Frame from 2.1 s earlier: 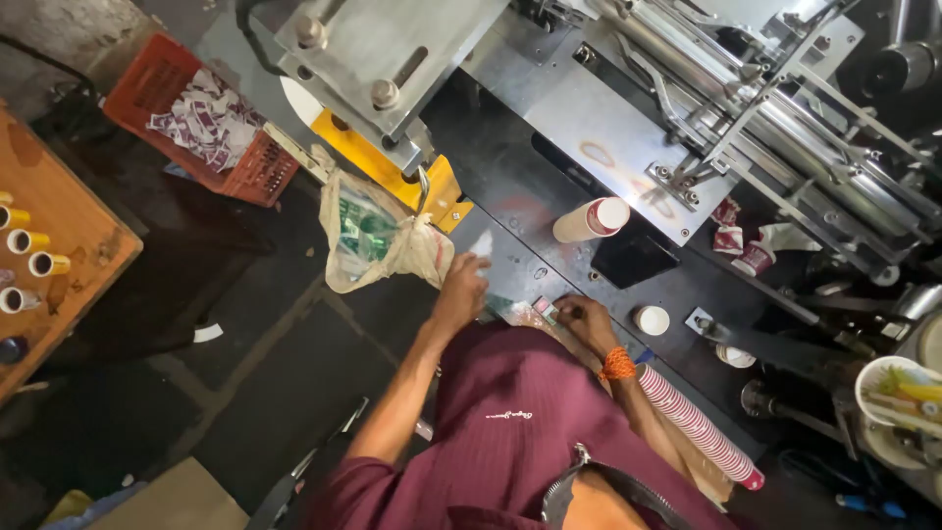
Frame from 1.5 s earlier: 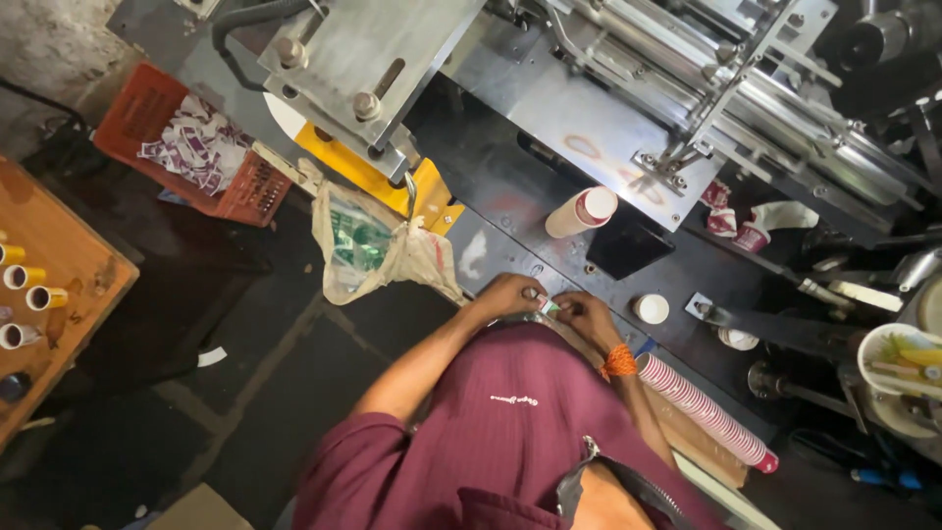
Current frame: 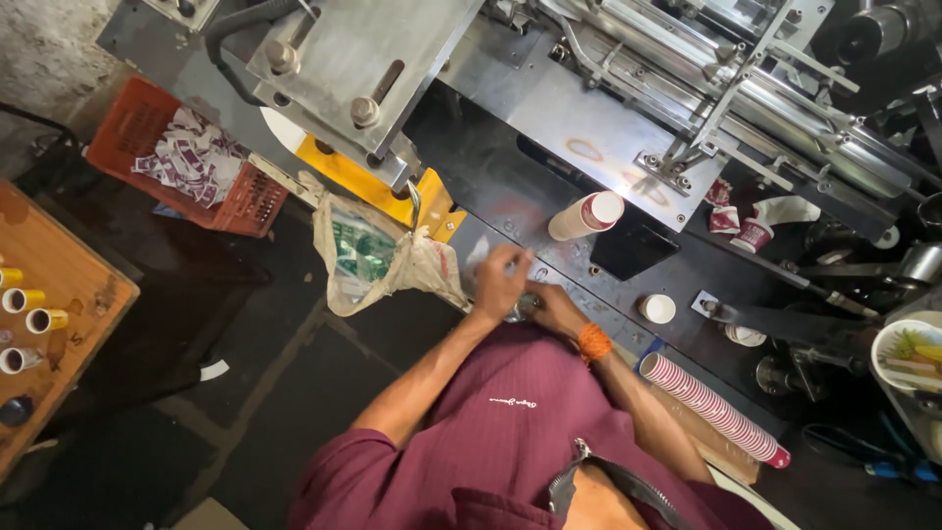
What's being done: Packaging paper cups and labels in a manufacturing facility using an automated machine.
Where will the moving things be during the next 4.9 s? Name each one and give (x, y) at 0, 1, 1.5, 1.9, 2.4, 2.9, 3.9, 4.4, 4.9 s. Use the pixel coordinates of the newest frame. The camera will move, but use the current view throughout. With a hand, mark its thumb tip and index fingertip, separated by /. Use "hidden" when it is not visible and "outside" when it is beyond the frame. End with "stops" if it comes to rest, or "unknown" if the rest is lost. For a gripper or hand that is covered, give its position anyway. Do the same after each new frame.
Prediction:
right hand: (527, 310)/(519, 292) (548, 316)/(566, 277) (556, 314)/(573, 276) (554, 309)/(566, 276) (565, 316)/(577, 289) (568, 315)/(577, 296) (575, 326)/(579, 309) (571, 321)/(574, 305) (577, 327)/(578, 313)

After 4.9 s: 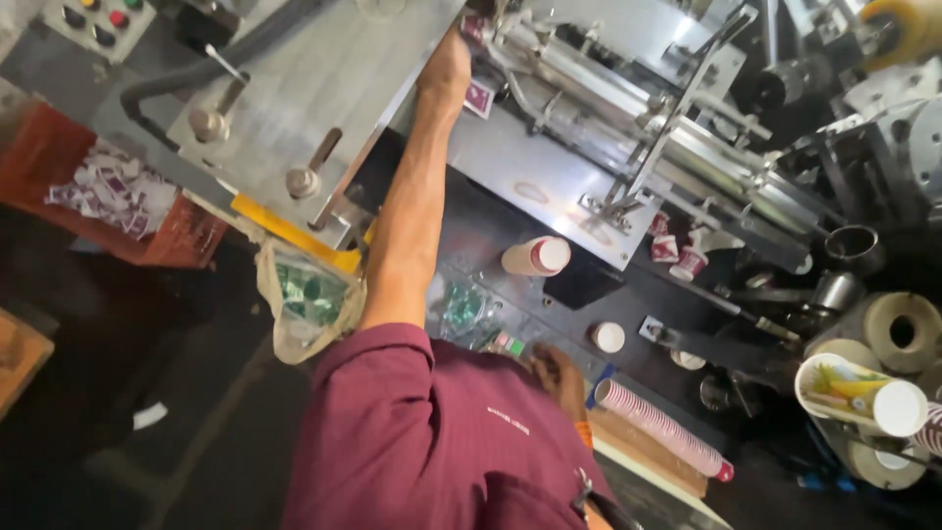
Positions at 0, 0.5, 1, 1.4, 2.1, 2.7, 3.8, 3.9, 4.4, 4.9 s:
white and maroon paper cup blanks (crumpled bunch): hidden hidden (453, 69) (466, 85) (480, 103) (493, 193) (473, 271) (488, 268) (488, 349) (485, 351)
left hand: (478, 6)/outside (463, 36)/(460, 24) (405, 94)/(391, 87) (432, 42)/(417, 33) (423, 91)/(405, 71) (461, 37)/(442, 32) (448, 216)/(460, 176) (427, 174)/(461, 156) outside/(461, 16) (451, 2)/(459, 17)
right hand: (537, 356)/(538, 341) (537, 360)/(539, 344) (534, 365)/(534, 351) (534, 364)/(534, 347) (535, 367)/(534, 353) (526, 354)/(529, 340) (444, 284)/(462, 250) (462, 276)/(469, 256) (478, 364)/(474, 349) (475, 365)/(473, 352)

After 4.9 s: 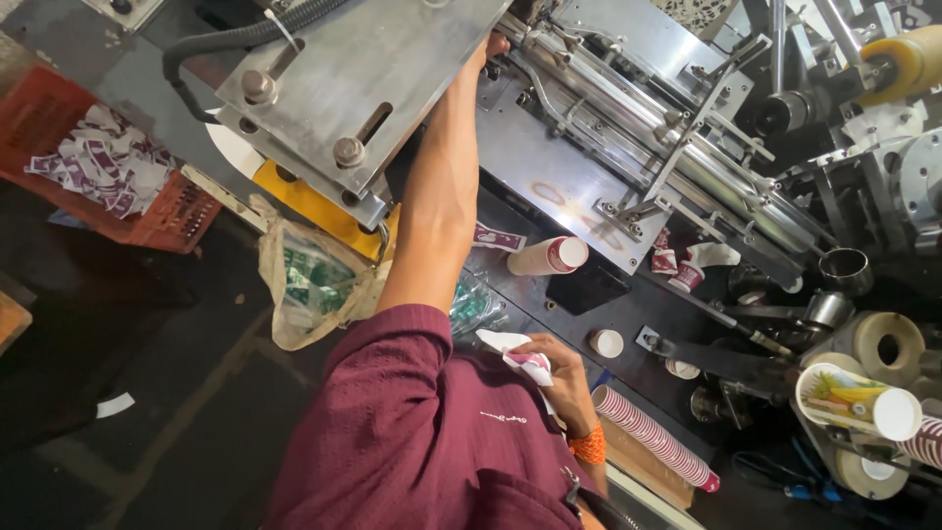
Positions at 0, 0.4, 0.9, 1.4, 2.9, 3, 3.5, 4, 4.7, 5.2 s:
white and maroon paper cup blanks (crumpled bunch): (518, 353) (516, 355) (520, 363) (523, 347) (599, 335) (599, 348) (560, 336) (523, 348) (518, 355) (523, 359)
white paper cup blank scrap: hidden hidden hidden (479, 170) (411, 444) (409, 444) (410, 447) (410, 453) stops
left hand: outside/(499, 15) (489, 17)/(480, 14) (461, 28)/(463, 34) (458, 162)/(452, 164) (402, 435)/(401, 429) (399, 439)/(401, 432) stops
right hand: (513, 367)/(511, 355) (511, 369)/(509, 354) (518, 374)/(516, 359) (524, 359)/(522, 346) (579, 341)/(583, 341) (582, 340)/(586, 342) (537, 326)/(548, 332) (509, 328)/(515, 316) (509, 343)/(511, 327) (512, 351)/(519, 328)

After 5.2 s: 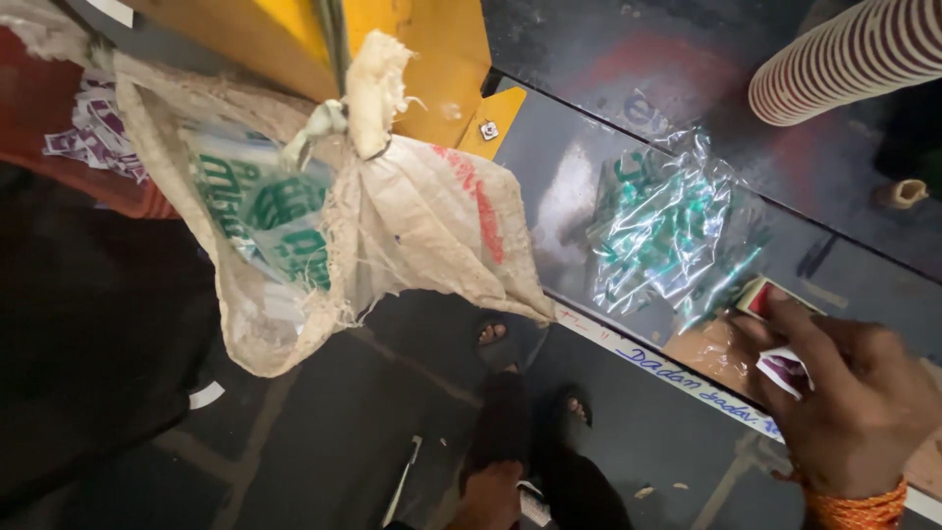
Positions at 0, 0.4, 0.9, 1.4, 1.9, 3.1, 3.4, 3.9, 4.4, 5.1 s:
white and maroon paper cup blanks (crumpled bunch): (784, 371) (779, 375) (804, 386) (852, 435) (868, 505) outside outside outside outside hidden
white paper cup blank scrap: (531, 503) (534, 505) (539, 502) (537, 500) (523, 522) hidden hidden hidden hidden hidden
left hand: (516, 488)/(517, 473) (516, 493)/(515, 475) (518, 486)/(519, 474) (525, 495)/(523, 488) (524, 520)/(508, 518) outside outside outside outside (805, 334)/(845, 297)
right hand: (758, 358)/(786, 303) (756, 373)/(774, 306) (773, 376)/(800, 316) (809, 425)/(846, 353) (843, 488)/(872, 440) unknown

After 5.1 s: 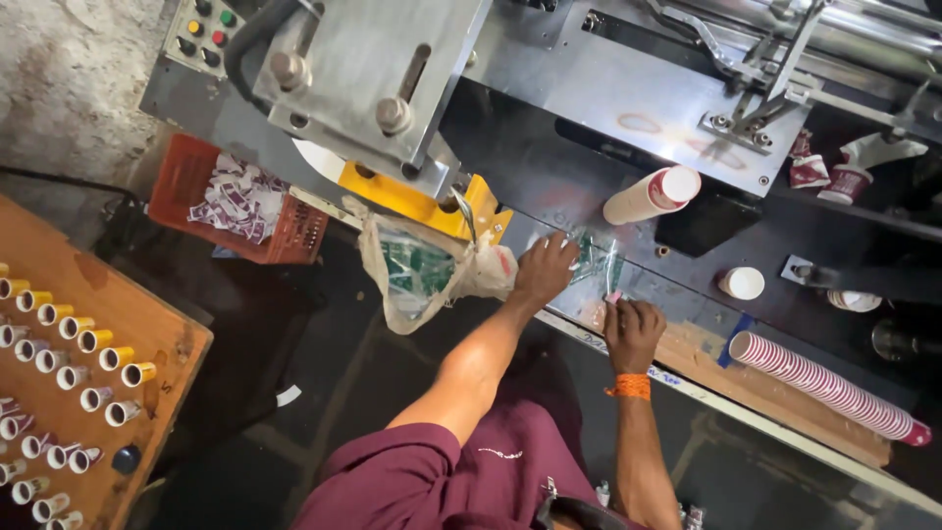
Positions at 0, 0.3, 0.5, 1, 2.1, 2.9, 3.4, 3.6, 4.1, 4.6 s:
left hand: (569, 264)/(571, 251) (570, 264)/(573, 251) (571, 263)/(573, 249) (570, 262)/(573, 250) (572, 265)/(576, 249) (574, 264)/(577, 250) (573, 264)/(577, 251) (574, 264)/(577, 248) (584, 263)/(568, 226) (580, 261)/(570, 228)
right hand: (609, 305)/(619, 302) (608, 304)/(617, 296) (608, 306)/(613, 296) (609, 308)/(615, 298) (612, 305)/(617, 296) (610, 307)/(619, 295) (606, 306)/(616, 297) (598, 293)/(605, 279) outside/(479, 6) outside

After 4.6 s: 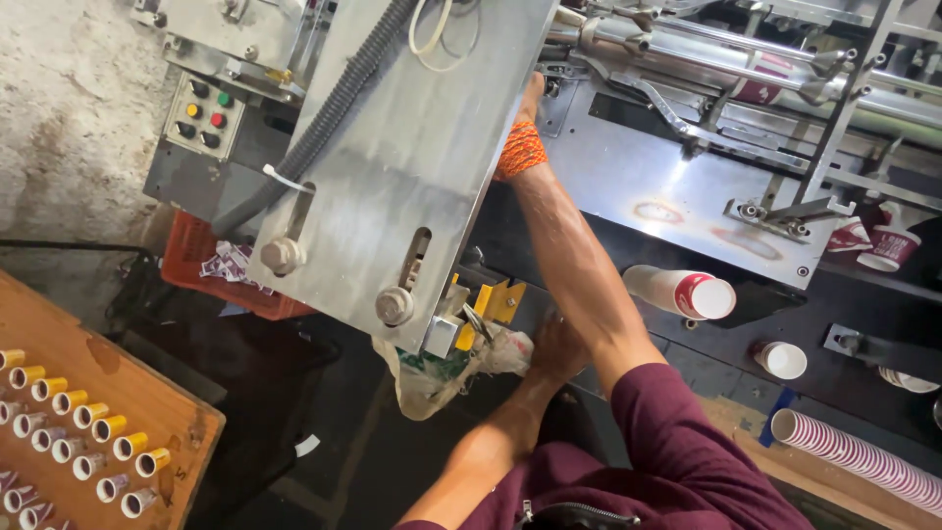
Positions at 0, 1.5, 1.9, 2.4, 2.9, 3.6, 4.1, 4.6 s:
white and maroon paper cup blanks (crumpled bunch): hidden hidden hidden (570, 313) (523, 471) (531, 502) (591, 445) (653, 416)
left hand: (600, 336)/(588, 301) (593, 331)/(590, 309) (595, 328)/(599, 316) (588, 312)/(581, 307) (545, 467)/(541, 460) (557, 488)/(544, 504) (618, 436)/(603, 443) (674, 424)/(663, 412)
right hand: (529, 62)/(486, 72) (522, 183)/(543, 159) (613, 376)/(622, 383) (608, 395)/(634, 385) (616, 415)/(646, 403) (653, 516)/(669, 500) (705, 499)/(709, 497) (688, 476)/(696, 459)

